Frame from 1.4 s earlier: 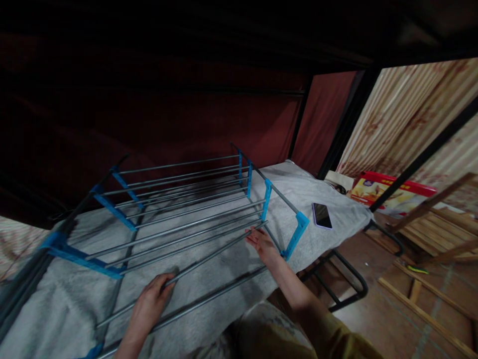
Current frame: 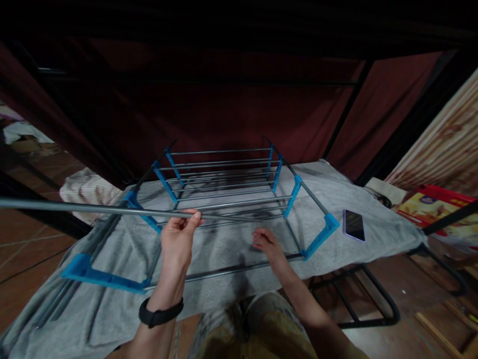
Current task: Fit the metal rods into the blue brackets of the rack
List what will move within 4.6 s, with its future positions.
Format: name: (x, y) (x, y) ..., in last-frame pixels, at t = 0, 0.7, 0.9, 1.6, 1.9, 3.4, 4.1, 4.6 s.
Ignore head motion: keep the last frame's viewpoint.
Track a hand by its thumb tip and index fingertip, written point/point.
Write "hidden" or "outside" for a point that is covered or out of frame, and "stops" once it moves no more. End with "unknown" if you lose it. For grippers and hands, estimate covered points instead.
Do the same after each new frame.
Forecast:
grey metal rod: (119, 210) (195, 232) (209, 234) (232, 242) (235, 244) (232, 244) (227, 243) (224, 242)
left hand: (201, 213)/(196, 213) (217, 229)/(212, 230) (214, 232)/(210, 234) (171, 249)/(170, 249) (173, 251)/(170, 251) (188, 251)/(183, 252) (207, 251)/(214, 247) (204, 250)/(209, 245)
right hand: (256, 236)/(257, 233) (279, 232)/(280, 232) (283, 234)/(284, 233) (288, 235)/(288, 234) (285, 237)/(286, 235) (278, 234)/(281, 235) (277, 232)/(280, 234) (277, 230)/(279, 231)

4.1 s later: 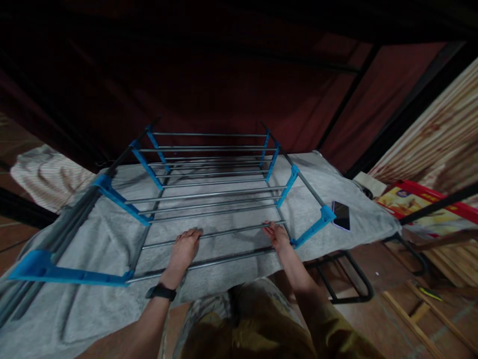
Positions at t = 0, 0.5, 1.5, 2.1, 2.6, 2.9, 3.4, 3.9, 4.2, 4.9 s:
grey metal rod: (218, 233) (215, 232) (216, 231) (216, 229) (216, 230) (216, 230) (217, 230) (220, 228) (227, 223) (245, 214)
left hand: (196, 241)/(204, 237) (193, 240)/(199, 235) (197, 238)/(204, 232) (198, 237)/(203, 232) (197, 238)/(202, 233) (197, 238)/(203, 234) (195, 238)/(201, 234) (191, 241)/(193, 238) (189, 242)/(190, 238) (195, 241)/(195, 238)
right hand: (269, 222)/(273, 224) (269, 220)/(272, 221) (269, 217)/(272, 220) (269, 219)/(270, 218) (269, 217)/(272, 220) (269, 217)/(272, 219) (269, 220)/(272, 218) (275, 211)/(277, 209) (279, 205)/(279, 202) (269, 204)/(269, 201)

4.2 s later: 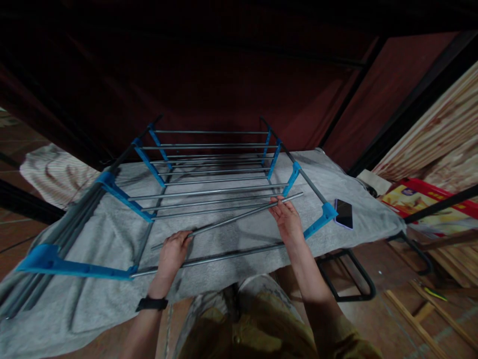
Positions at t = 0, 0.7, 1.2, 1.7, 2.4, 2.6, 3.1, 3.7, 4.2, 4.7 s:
grey metal rod: (228, 220) (246, 211) (257, 206) (265, 204) (273, 189) (271, 186) (265, 175) (206, 201) (198, 230) (205, 234)
left hand: (191, 238)/(192, 235) (196, 238)/(197, 235) (190, 240)/(192, 238) (201, 245)/(201, 241) (226, 270)/(226, 269) (232, 276)/(232, 271) (240, 280)/(235, 271) (229, 245)/(227, 232) (226, 248)/(221, 241) (222, 244)/(222, 239)
right hand: (280, 202)/(280, 199) (270, 201)/(270, 198) (282, 193)/(282, 189) (260, 206)/(260, 200) (241, 235)/(242, 225) (238, 245)/(238, 236) (241, 263)/(240, 251) (254, 276)/(250, 263) (274, 268)/(274, 262) (289, 255)/(290, 251)

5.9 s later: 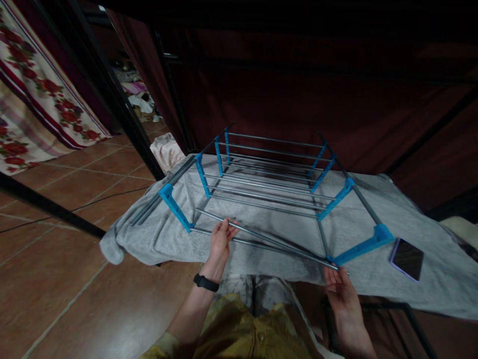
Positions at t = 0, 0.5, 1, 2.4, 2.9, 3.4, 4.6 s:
grey metal rod: (261, 236) (266, 242) (261, 251) (241, 250) (240, 250) (255, 256) (242, 261)
left hand: (228, 218)/(230, 221) (222, 225)/(223, 227) (214, 237)/(213, 239) (190, 244)/(180, 244) (186, 244)/(183, 239) (192, 242)/(191, 238) (198, 243)/(194, 242)
right hand: (341, 268)/(338, 266) (342, 267)/(342, 267) (332, 268)/(333, 268) (314, 262)/(316, 264) (315, 263)/(317, 263) (319, 269)/(322, 272) (308, 288)/(304, 281)

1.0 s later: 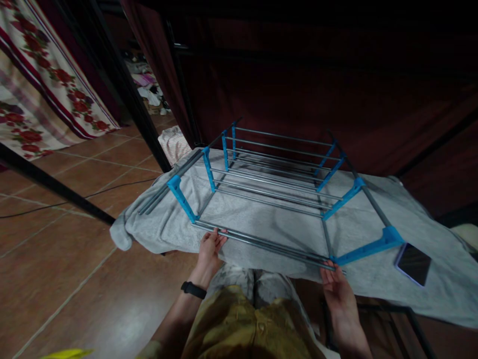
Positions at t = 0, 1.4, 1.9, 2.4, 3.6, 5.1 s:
grey metal rod: (264, 246) (244, 244) (243, 244) (258, 251) (245, 254) (211, 227)
left hand: (218, 230)/(217, 232) (194, 236)/(185, 235) (191, 235)/(188, 230) (197, 234)/(196, 230) (203, 235)/(199, 233) (231, 243)/(228, 239)
right hand: (335, 267)/(335, 267) (317, 260)/(319, 262) (318, 261)/(320, 262) (322, 267)/(324, 270) (309, 285)/(306, 278) (280, 290)/(278, 284)

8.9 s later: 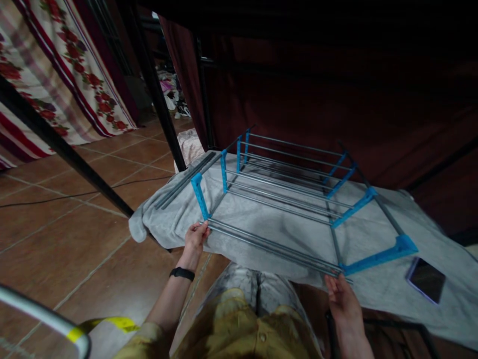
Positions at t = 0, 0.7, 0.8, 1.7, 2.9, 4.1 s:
left hand: (209, 223)/(200, 226) (209, 225)/(204, 228) (209, 226)/(205, 227) (208, 226)/(206, 228) (207, 225)/(206, 228) (225, 231)/(222, 233)
right hand: (339, 276)/(340, 281) (332, 270)/(335, 278) (331, 269)/(335, 277) (333, 270)/(334, 273) (331, 267)/(333, 275) (315, 272)/(315, 274)

